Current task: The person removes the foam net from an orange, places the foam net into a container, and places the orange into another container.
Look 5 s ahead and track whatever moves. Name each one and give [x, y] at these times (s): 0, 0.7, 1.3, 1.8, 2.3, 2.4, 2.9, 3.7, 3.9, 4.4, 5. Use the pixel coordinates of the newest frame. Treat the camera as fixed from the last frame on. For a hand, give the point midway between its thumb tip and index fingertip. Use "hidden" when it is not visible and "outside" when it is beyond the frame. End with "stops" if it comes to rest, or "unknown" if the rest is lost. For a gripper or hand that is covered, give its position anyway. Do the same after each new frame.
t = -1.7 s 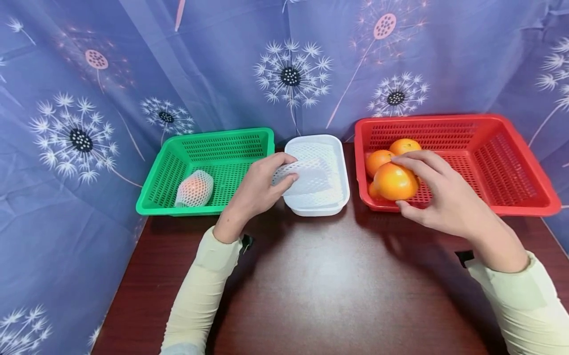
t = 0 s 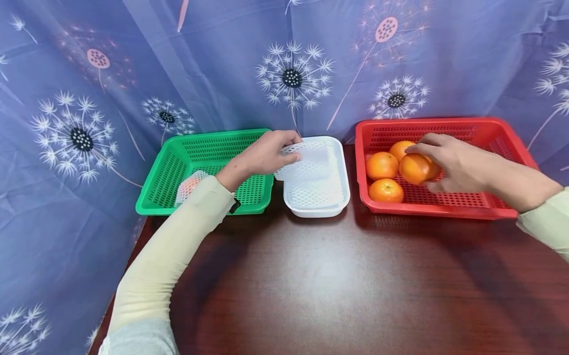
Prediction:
orange: [418, 168] [415, 172] [414, 177] [412, 180] stops
white foam net: [303, 162] [310, 157] [314, 149] [313, 155] [313, 158] stops
left hand: [304, 154] [313, 148] [320, 139] [319, 145] [318, 147] [318, 149] [312, 149] [298, 149] [298, 148] [295, 154] [289, 164]
right hand: [420, 170] [416, 174] [414, 177] [414, 180] [412, 182] [412, 183] [414, 181] [421, 162] [423, 158] [420, 157] [415, 161]

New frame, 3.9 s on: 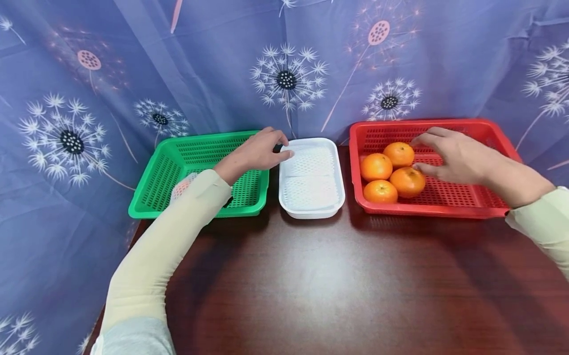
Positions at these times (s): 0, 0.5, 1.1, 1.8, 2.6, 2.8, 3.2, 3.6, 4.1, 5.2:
left hand: [293, 150] [290, 155] [284, 165] [273, 180] [267, 187] [263, 187] [254, 184] [239, 182] [218, 179] [196, 180]
right hand: [416, 158] [413, 158] [408, 162] [401, 175] [384, 194] [380, 199] [374, 204] stops

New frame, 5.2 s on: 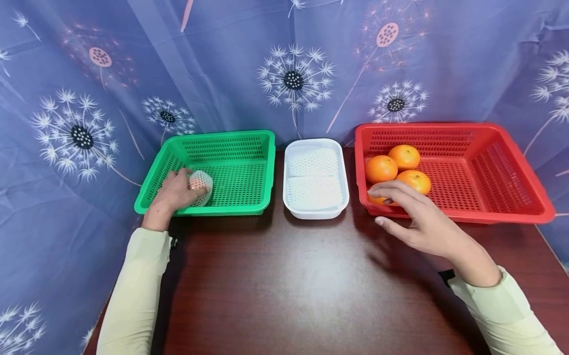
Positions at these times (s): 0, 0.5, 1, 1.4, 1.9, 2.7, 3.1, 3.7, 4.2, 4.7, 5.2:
orange: [197, 186] [197, 185] [197, 182] [199, 180] [202, 174] [215, 168] [232, 173] [263, 188] [283, 196] [296, 202] [307, 203]
white foam net: [201, 187] [201, 185] [200, 183] [202, 181] [206, 173] [220, 166] [237, 170] [268, 187] [291, 198] [304, 202] [316, 203]
left hand: [202, 178] [201, 185] [200, 178] [201, 177] [205, 171] [220, 164] [239, 167] [271, 182] [290, 192] [301, 198] [310, 200]
right hand: [377, 210] [377, 210] [376, 212] [376, 211] [376, 211] [377, 210] [378, 210] [377, 210] [375, 210] [365, 209] [353, 208]

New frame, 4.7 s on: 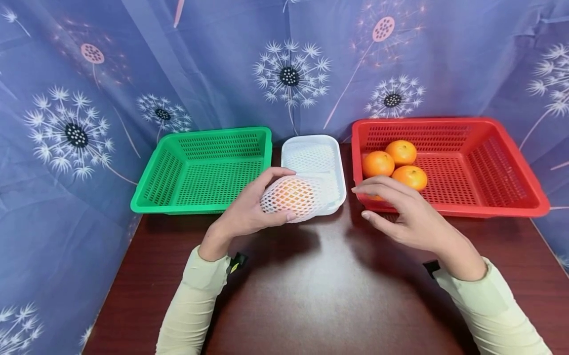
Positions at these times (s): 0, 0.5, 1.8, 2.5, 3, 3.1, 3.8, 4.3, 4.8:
orange: [292, 198] [302, 200] [311, 200] [319, 199] [323, 199] [323, 199] [327, 201] [333, 200] [342, 194]
white foam net: [295, 198] [306, 200] [312, 202] [312, 200] [314, 200] [314, 200] [317, 201] [320, 200] [321, 190]
left hand: [297, 195] [306, 197] [315, 198] [319, 197] [324, 196] [324, 196] [319, 200] [316, 199] [310, 194]
right hand: [362, 205] [350, 204] [335, 210] [323, 210] [323, 206] [324, 206] [331, 207] [340, 206] [346, 197]

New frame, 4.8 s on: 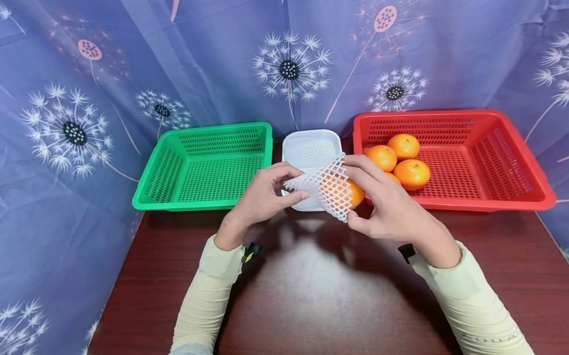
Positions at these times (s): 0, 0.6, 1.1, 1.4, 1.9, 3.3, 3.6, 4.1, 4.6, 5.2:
orange: [343, 189] [360, 179] [374, 173] [382, 169] [394, 167] [425, 159] [429, 157] [441, 144] [443, 138] [440, 136]
white foam net: [322, 186] [319, 180] [315, 176] [316, 176] [317, 178] [313, 181] stops
left hand: [311, 190] [302, 182] [301, 173] [303, 172] [305, 173] [303, 172] [303, 173] [304, 175] [301, 174] [299, 173]
right hand: [347, 193] [360, 180] [375, 174] [382, 171] [394, 169] [426, 160] [429, 157] [442, 145] [443, 140] [438, 135]

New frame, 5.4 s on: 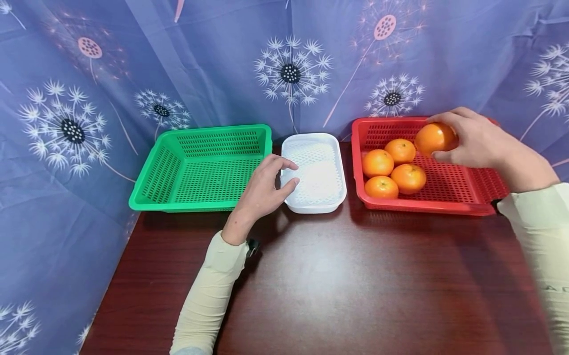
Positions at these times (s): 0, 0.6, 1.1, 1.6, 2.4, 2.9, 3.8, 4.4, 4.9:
orange: [437, 140] [434, 143] [434, 149] [434, 157] stops
right hand: [435, 138] [435, 141] [435, 146] [434, 157] [431, 160] unknown

